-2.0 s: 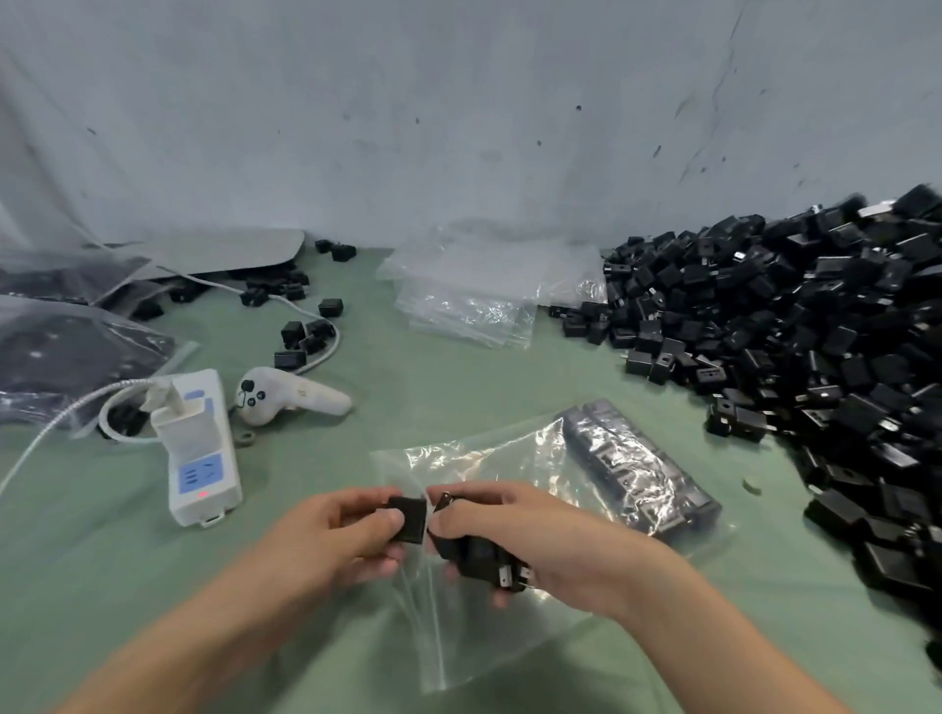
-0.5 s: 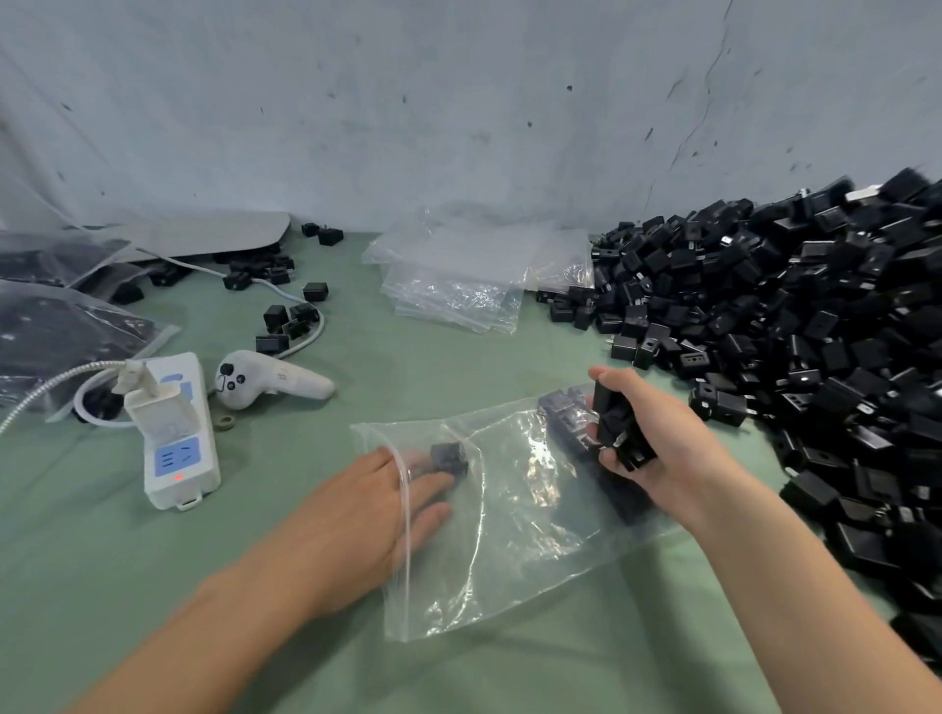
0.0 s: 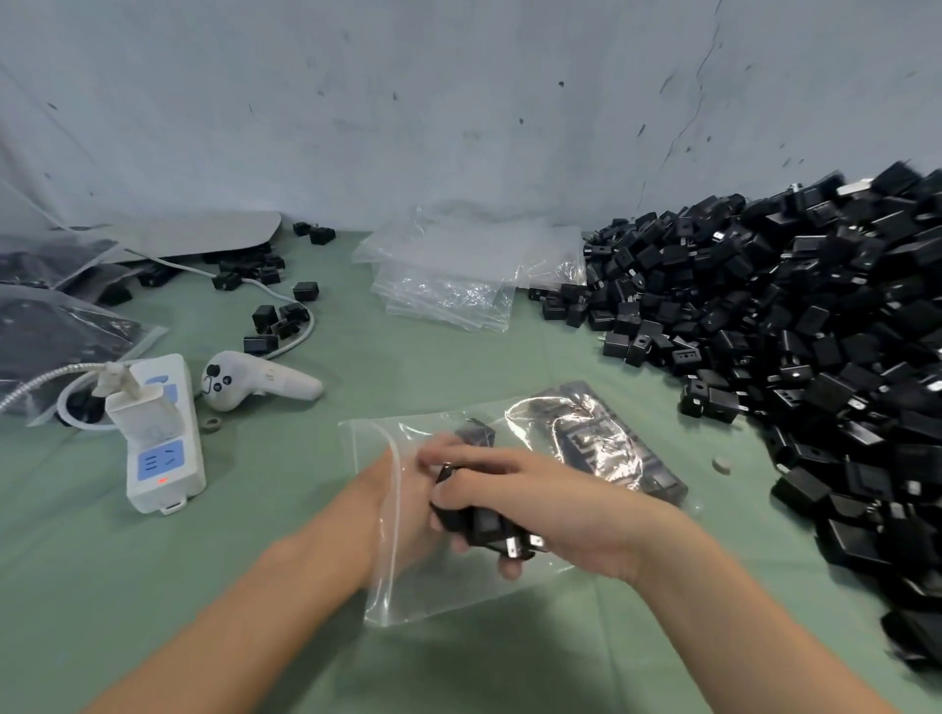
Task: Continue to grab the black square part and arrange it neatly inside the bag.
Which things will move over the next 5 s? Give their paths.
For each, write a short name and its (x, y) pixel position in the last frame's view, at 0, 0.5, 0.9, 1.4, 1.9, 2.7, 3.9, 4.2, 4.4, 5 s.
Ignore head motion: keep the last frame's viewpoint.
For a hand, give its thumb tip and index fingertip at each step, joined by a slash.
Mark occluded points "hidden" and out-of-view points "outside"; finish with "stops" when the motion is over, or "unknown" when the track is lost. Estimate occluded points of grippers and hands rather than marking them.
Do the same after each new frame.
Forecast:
handful of black chargers: (486, 523) (545, 444) (630, 411) (618, 409) (532, 442) (591, 421) (603, 430) (609, 430) (607, 432) (618, 431)
black cube charger: (470, 440) (499, 424) (520, 412) stops
black cube charger: hidden hidden hidden hidden (516, 402) (301, 461) (404, 497) (402, 494) (411, 489) (506, 449)
right hand: (431, 493)/(406, 472) (499, 404)/(479, 392) (608, 371)/(590, 377) (601, 366)/(584, 376) (511, 371)/(472, 399) (576, 369)/(542, 362) (585, 390)/(565, 379) (590, 391)/(569, 377) (588, 393)/(564, 381) (600, 395)/(584, 406)

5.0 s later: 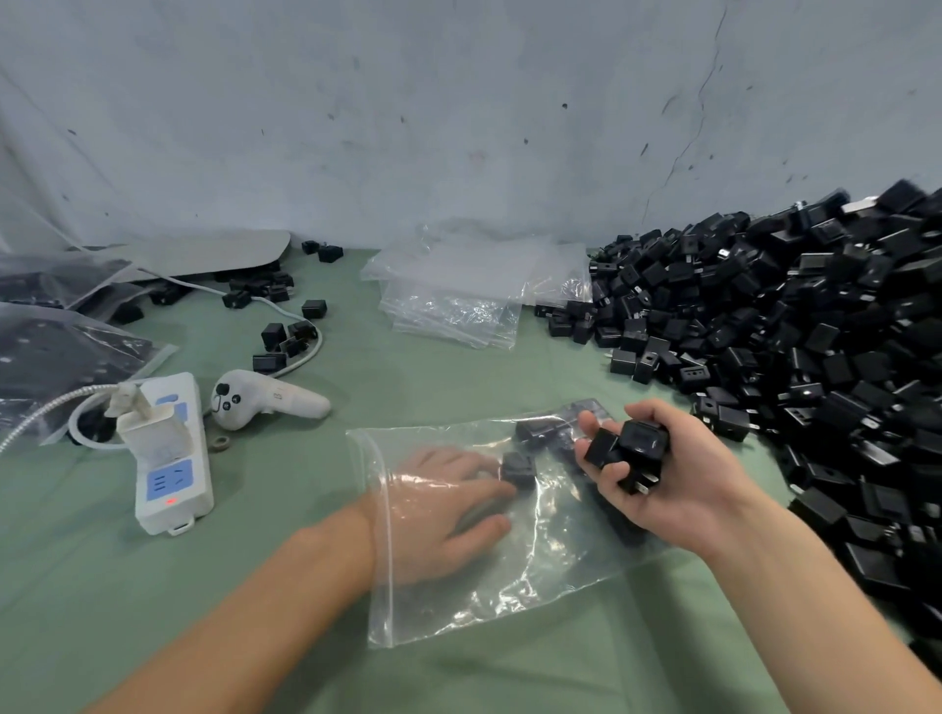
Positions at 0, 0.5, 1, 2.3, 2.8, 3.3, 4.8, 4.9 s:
clear zip bag with chargers: (503, 520) (505, 520) (506, 521) (517, 541) (517, 541) (502, 535) (514, 525) (517, 528)
handful of black chargers: (630, 452) (638, 454) (633, 454) (526, 481) (631, 467) (625, 472) hidden hidden
black cube charger: (517, 470) (553, 453) (551, 454) hidden hidden hidden hidden hidden
black cube charger: hidden hidden hidden (497, 454) (334, 510) (414, 525) (567, 471) (571, 471)
left hand: (509, 515)/(519, 484) (553, 495)/(558, 474) (506, 477)/(522, 456) (493, 487)/(500, 442) (319, 536)/(329, 506) (380, 557)/(390, 535) (538, 511)/(577, 501) (555, 512)/(581, 498)
right hand: (611, 415)/(595, 426) (618, 418)/(597, 428) (624, 414)/(589, 403) (535, 409)/(502, 445) (618, 418)/(613, 422) (608, 426)/(602, 427) (611, 443)/(590, 440) (612, 443)/(590, 442)

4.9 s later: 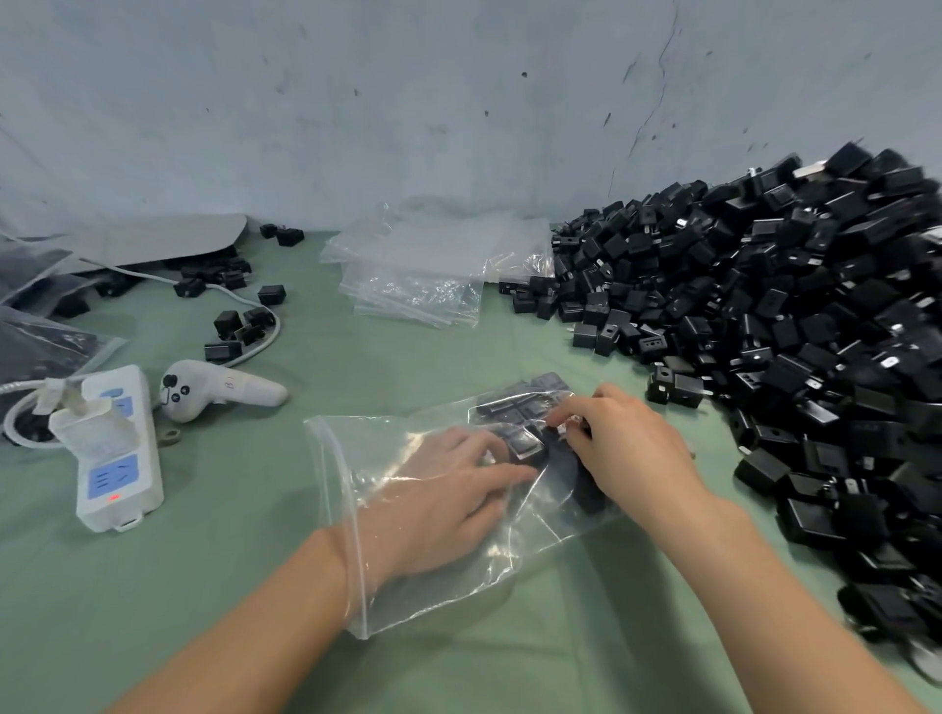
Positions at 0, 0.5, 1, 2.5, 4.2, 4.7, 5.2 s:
clear zip bag with chargers: (471, 504) (466, 507) (457, 472) (452, 486) (479, 485) (473, 494) (444, 504)
left hand: (507, 486)/(535, 471) (498, 485)/(528, 467) (325, 423)/(358, 416) (266, 471)/(271, 447) unknown
right hand: (566, 415)/(546, 415) (567, 416)/(548, 418) (559, 414)/(551, 379) (484, 426)/(458, 409) (355, 488)/(319, 470) (359, 498)/(306, 493) (481, 380)/(464, 374)

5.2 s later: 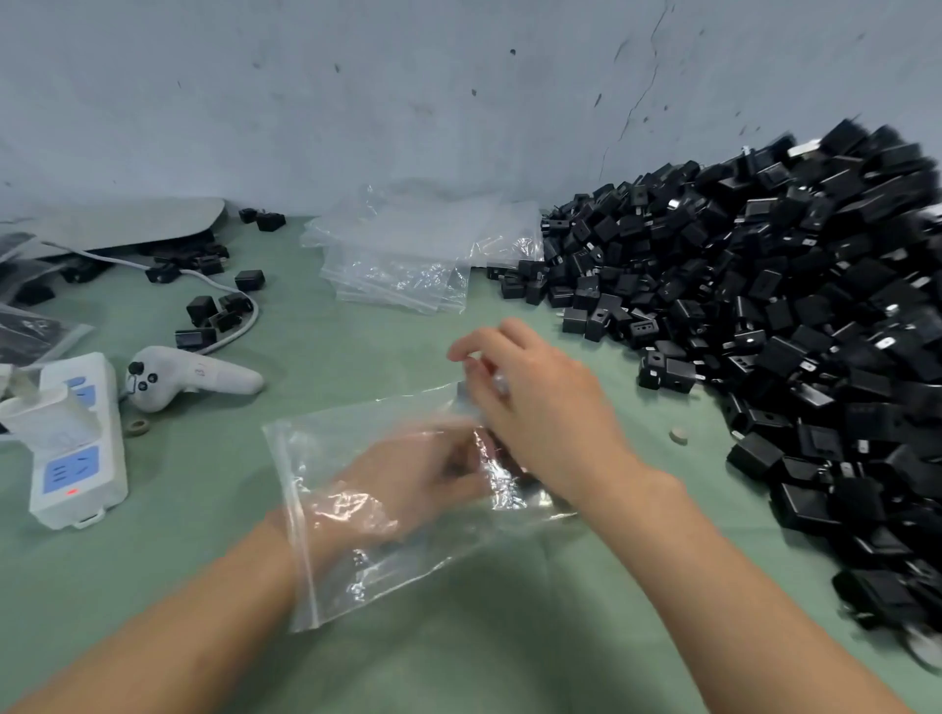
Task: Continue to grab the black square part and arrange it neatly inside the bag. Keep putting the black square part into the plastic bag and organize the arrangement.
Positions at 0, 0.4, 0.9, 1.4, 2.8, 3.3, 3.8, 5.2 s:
clear zip bag with chargers: (427, 493) (434, 456) (423, 470) (423, 470) (455, 475) (446, 476) (426, 489) (423, 459)
black cube charger: hidden hidden (452, 395) (214, 417) hidden hidden (460, 487) hidden
left hand: (501, 480)/(488, 482) (338, 413)/(349, 405) (444, 390)/(461, 369) (233, 436)/(228, 399) (47, 555)/(69, 511) unknown
right hand: (465, 361)/(447, 355) (529, 365)/(505, 341) (454, 394)/(419, 314) (438, 378)/(415, 335) (311, 466)/(269, 441) (299, 459)/(263, 455) (505, 349)/(471, 318) (609, 388)/(599, 376)

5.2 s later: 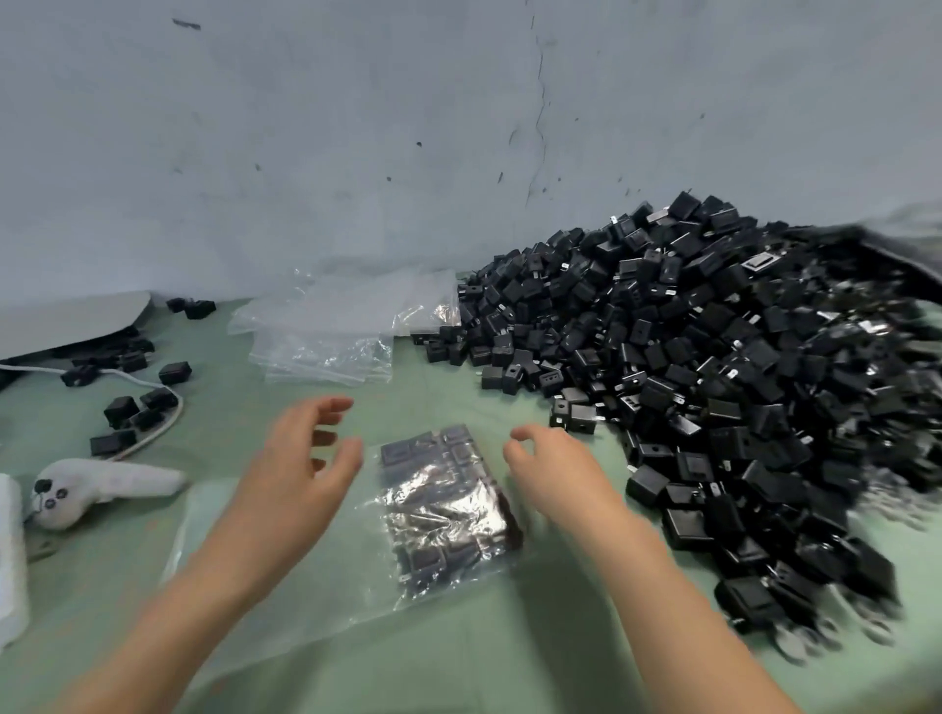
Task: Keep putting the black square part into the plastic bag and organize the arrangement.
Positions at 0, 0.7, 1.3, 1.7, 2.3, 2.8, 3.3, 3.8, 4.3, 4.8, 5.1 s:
handful of black chargers: hidden (568, 402) (561, 400) (567, 397) (587, 385) (563, 385) (471, 433) (464, 435) (533, 434) (557, 443) (534, 423)
black cube charger: hidden hidden hidden hidden hidden hidden (359, 312) (122, 489) (74, 524) (153, 545) (188, 525)
left hand: (357, 434)/(353, 399) (579, 418)/(539, 360) (578, 422)/(557, 363) (576, 423)/(574, 391) (596, 396)/(574, 392) (574, 410)/(555, 402) (397, 328)/(414, 311) (140, 452)/(130, 471) (112, 503)/(119, 501) (177, 526)/(179, 507) (183, 545)/(191, 507)
right hand: (515, 442)/(510, 430) (592, 396)/(594, 398) (586, 398)/(580, 397) (576, 400)/(561, 393) (593, 379)/(566, 372) unknown

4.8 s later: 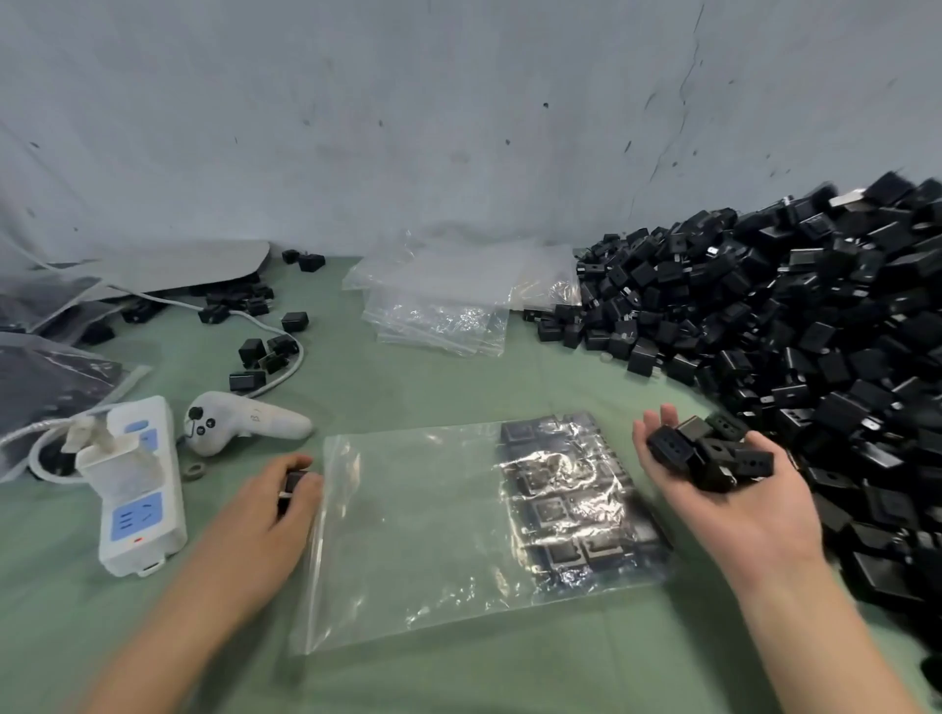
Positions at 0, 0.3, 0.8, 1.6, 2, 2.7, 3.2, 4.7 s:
clear zip bag with chargers: (478, 527) (480, 523) (467, 528) (466, 529) (465, 530) (470, 532) (471, 535) (448, 530)
handful of black chargers: (709, 452) (679, 425) (595, 428) (589, 433) (588, 434) (586, 434) (586, 433) (561, 444)
black cube charger: (293, 489) (327, 474) (381, 510) (441, 471) (450, 484) (463, 452) (483, 439) (479, 444)
left hand: (315, 474)/(314, 455) (322, 494)/(331, 459) (351, 512)/(341, 527) (428, 499)/(445, 470) (417, 511)/(440, 504) (432, 489)/(459, 475) (459, 502)/(472, 443) (246, 453)/(264, 476)
right hand: (732, 423)/(678, 412) (700, 395)/(661, 379) (615, 391)/(581, 374) (611, 394)/(582, 380) (610, 395)/(583, 381) (610, 395)/(583, 380) (608, 396)/(582, 384) (565, 403)/(545, 397)

